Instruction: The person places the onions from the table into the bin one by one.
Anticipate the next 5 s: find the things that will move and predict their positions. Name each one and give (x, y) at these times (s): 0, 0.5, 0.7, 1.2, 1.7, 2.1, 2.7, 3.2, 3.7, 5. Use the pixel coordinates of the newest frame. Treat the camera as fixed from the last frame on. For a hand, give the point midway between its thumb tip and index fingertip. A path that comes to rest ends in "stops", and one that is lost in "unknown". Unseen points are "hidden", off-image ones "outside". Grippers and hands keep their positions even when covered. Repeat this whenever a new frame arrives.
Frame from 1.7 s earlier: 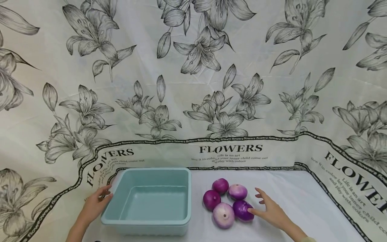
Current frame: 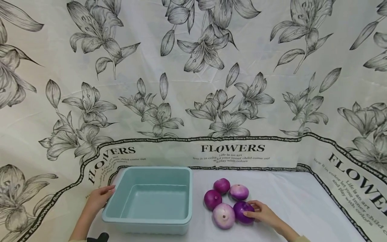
purple onion with pale end: (244, 212) (245, 211) (246, 210) (246, 209) (245, 211) (244, 211) (247, 212) (243, 207) (228, 194) (183, 176)
right hand: (251, 206) (254, 205) (254, 205) (252, 202) (249, 205) (247, 209) (249, 211) (247, 204) (232, 193) (187, 176)

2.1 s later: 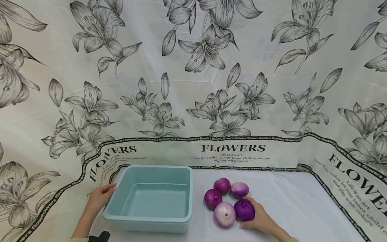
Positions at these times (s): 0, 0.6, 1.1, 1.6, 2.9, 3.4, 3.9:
purple onion with pale end: (244, 210) (247, 211) (244, 206) (229, 193) (184, 176) (166, 178) (155, 182)
right hand: (247, 209) (249, 210) (247, 204) (232, 193) (188, 175) (172, 177) (161, 182)

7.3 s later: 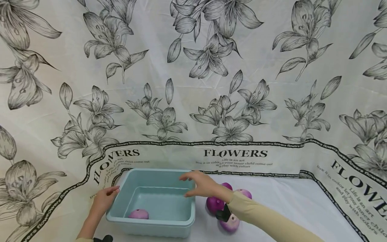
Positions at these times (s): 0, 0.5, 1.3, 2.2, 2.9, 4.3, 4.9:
large pale purple onion: (230, 222) (230, 222) (230, 222) (229, 217) (227, 217) (223, 203) (210, 190)
right hand: (189, 187) (206, 189) (230, 203) (231, 213) (229, 215) (224, 203) (212, 190)

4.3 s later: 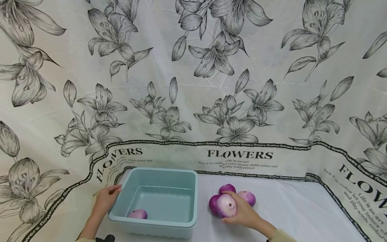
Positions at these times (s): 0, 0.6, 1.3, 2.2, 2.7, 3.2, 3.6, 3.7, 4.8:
large pale purple onion: (226, 206) (213, 192) (192, 176) (165, 182) (153, 185) (151, 193) (156, 206) (157, 208) (159, 211)
right hand: (227, 205) (215, 191) (194, 177) (168, 183) (157, 186) (155, 194) (162, 208) (163, 210) (165, 205)

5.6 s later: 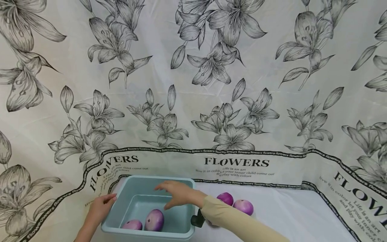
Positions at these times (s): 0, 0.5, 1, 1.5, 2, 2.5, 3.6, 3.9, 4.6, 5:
right hand: (166, 198) (184, 182) (204, 182) (216, 193) (217, 200) (215, 209) (215, 215) (214, 216) (210, 215) (210, 216)

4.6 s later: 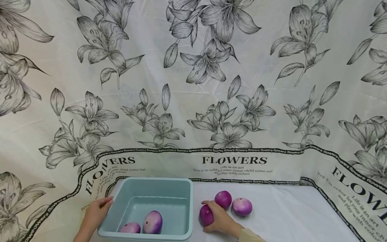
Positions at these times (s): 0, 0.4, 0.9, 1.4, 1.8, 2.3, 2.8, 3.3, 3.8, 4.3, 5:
dark magenta onion: (207, 215) (207, 215) (207, 212) (206, 210) (208, 202) (200, 187) (182, 184) (165, 190) (156, 190) (157, 196) (162, 207)
right hand: (208, 214) (208, 215) (209, 212) (209, 210) (210, 203) (203, 188) (185, 185) (168, 190) (161, 191) (163, 198) (170, 209)

